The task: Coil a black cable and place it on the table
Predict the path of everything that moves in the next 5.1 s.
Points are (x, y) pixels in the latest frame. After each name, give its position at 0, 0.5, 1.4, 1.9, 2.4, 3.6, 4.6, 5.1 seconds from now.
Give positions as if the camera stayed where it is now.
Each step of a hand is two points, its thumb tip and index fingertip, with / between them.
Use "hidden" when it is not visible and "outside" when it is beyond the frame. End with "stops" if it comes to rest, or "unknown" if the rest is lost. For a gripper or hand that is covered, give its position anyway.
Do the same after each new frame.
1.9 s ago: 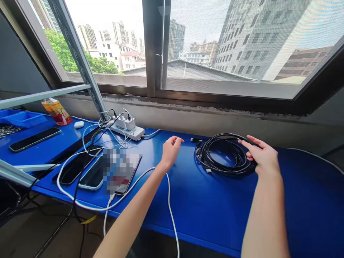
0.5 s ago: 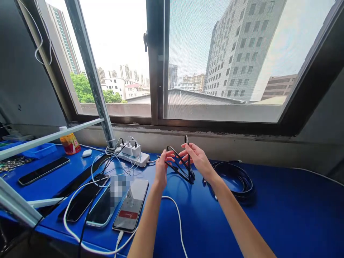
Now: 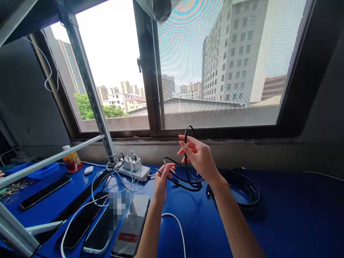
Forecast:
black cable: (183, 172) (211, 153) (211, 170) (205, 162) (190, 162) (225, 143) (208, 151) (206, 145)
left hand: (169, 162)/(174, 166) (167, 157)/(170, 159) (167, 127)/(183, 146) (194, 158)/(200, 135) (178, 133)/(181, 146) (200, 134)/(198, 142) (192, 136)/(194, 151) unknown
right hand: (178, 140)/(176, 138) (290, 116)/(262, 123) (235, 129)/(224, 127) (211, 129)/(207, 132) (197, 136)/(193, 142) (237, 127)/(240, 116) (207, 130)/(208, 121) (208, 132)/(203, 134)

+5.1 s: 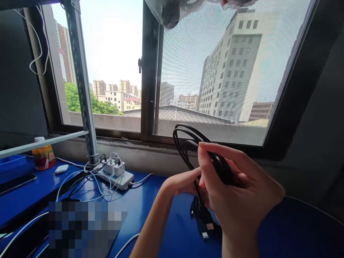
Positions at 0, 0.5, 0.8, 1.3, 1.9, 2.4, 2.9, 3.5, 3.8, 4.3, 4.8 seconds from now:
black cable: (196, 161) (205, 155) (200, 147) (193, 156) (190, 161) (187, 160) (179, 162) (173, 170) (174, 172) (173, 176) (163, 180)
right hand: (200, 148)/(194, 149) (214, 148)/(221, 146) (225, 135)/(225, 135) (203, 143)/(204, 133) (202, 143)/(199, 140) (202, 142)/(202, 134) (189, 143)/(195, 157) (175, 158)/(182, 137) (175, 151)/(180, 147) (183, 152)/(186, 152) (174, 173)/(174, 169)

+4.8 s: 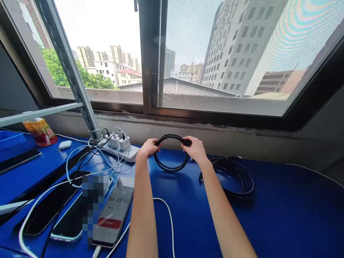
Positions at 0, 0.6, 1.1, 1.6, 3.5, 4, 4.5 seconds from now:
black cable: (171, 153) (172, 154) (176, 161) (178, 169) (186, 178) stops
black cable: (228, 177) (228, 177) (228, 177) (228, 177) (228, 177) (247, 176) hidden
left hand: (161, 148)/(162, 148) (162, 154)/(160, 155) (162, 157)/(163, 158) (163, 159)/(163, 155) (163, 145)/(155, 150) (167, 144)/(156, 148) unknown
right hand: (182, 146)/(182, 142) (180, 148)/(180, 148) (182, 152)/(183, 150) unknown

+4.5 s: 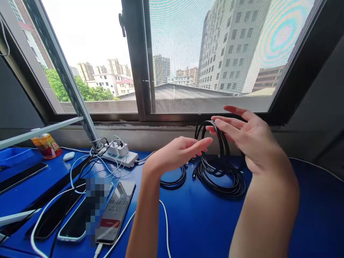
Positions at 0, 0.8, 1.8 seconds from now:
black cable: (214, 145) (178, 138) (184, 137)
right hand: (211, 121)/(217, 111) (195, 110)/(197, 100) (225, 93)/(214, 108)

